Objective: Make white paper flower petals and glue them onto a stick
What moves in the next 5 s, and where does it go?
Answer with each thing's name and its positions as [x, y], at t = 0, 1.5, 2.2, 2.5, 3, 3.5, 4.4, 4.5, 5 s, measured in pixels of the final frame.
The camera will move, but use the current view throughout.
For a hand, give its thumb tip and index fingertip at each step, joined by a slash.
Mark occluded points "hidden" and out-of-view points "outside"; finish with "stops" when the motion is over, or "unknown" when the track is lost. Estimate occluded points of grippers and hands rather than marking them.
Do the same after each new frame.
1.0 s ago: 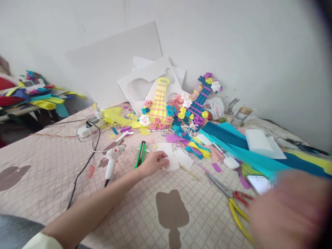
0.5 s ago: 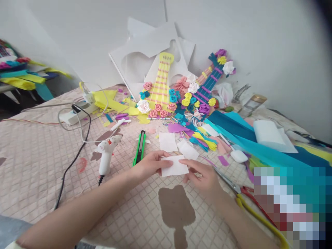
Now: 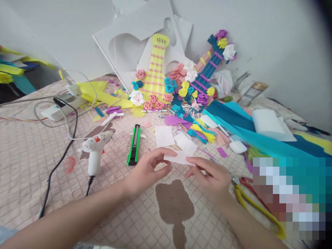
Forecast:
left hand: [171, 168]/[176, 157] [175, 166]/[168, 154] [178, 167]/[174, 157] [176, 165]/[174, 160] [177, 168]/[176, 161] [176, 167]/[176, 163] [174, 165]/[173, 162] [174, 165]/[173, 162] [178, 168]/[175, 159]
right hand: [193, 164]/[187, 161] [187, 162]/[189, 162] [183, 164]/[185, 156] [183, 164]/[186, 156] [182, 164]/[185, 156] [182, 162]/[184, 155] [178, 165]/[181, 156] stops

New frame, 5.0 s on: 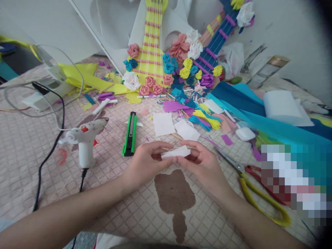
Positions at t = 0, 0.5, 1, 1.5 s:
right hand: [178, 157]/[180, 144] [179, 155]/[182, 143] [184, 151]/[187, 140] [182, 153]/[184, 143]

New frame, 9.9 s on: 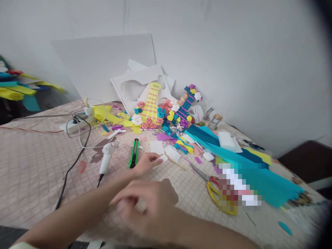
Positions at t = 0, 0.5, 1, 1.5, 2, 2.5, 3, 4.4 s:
white crepe paper square: [163, 158] [161, 156] [164, 160] [165, 160] [166, 161] [169, 158] stops
left hand: [164, 160]/[162, 164] [164, 158]/[164, 162] [167, 164]/[165, 171] [167, 166]/[166, 170] [167, 168]/[166, 171] [164, 159]/[163, 157] [162, 155]/[164, 164] [164, 161]/[164, 165]
right hand: [120, 204]/[112, 204] [162, 156]/[160, 159] [167, 159]/[165, 162] [168, 159]/[167, 162] [169, 160]/[167, 163] [170, 160]/[169, 159] [174, 163]/[172, 159] [171, 160]/[170, 158]

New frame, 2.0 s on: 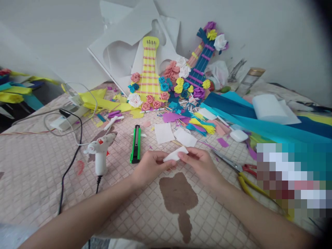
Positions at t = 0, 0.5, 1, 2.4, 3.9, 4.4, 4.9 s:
white crepe paper square: [175, 154] [179, 151] [180, 156] [179, 150] [176, 165] [173, 166] [172, 165]
left hand: [177, 164]/[177, 166] [171, 155]/[170, 149] [167, 149]/[172, 160] [172, 156]/[173, 161] [177, 157]/[178, 167] [175, 156]/[175, 168] [176, 157]/[174, 168]
right hand: [179, 154]/[177, 157] [181, 155]/[179, 153] [187, 158]/[183, 155] [181, 154]/[180, 150] [181, 154]/[181, 155] [181, 158]/[176, 158] [180, 160]/[173, 157]

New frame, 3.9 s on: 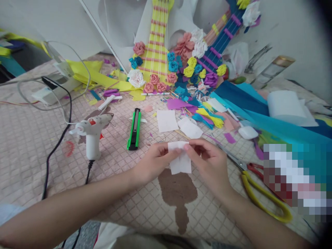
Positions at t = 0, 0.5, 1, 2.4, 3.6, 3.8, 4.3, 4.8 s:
left hand: [182, 150]/[181, 159] [179, 148]/[178, 160] [180, 149]/[176, 160] [186, 158]/[177, 170] [183, 152]/[175, 166] [182, 152]/[172, 165] [180, 152]/[171, 165] [185, 156]/[178, 169]
right hand: [186, 146]/[186, 147] [186, 151]/[180, 150] [185, 152]/[178, 149] [182, 149]/[181, 150] [182, 149]/[180, 151] stops

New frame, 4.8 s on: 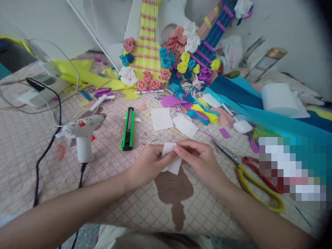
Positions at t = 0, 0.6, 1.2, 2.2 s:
left hand: [179, 154]/[173, 167] [174, 149]/[174, 148] [176, 148]/[173, 149] [180, 150]/[175, 150]

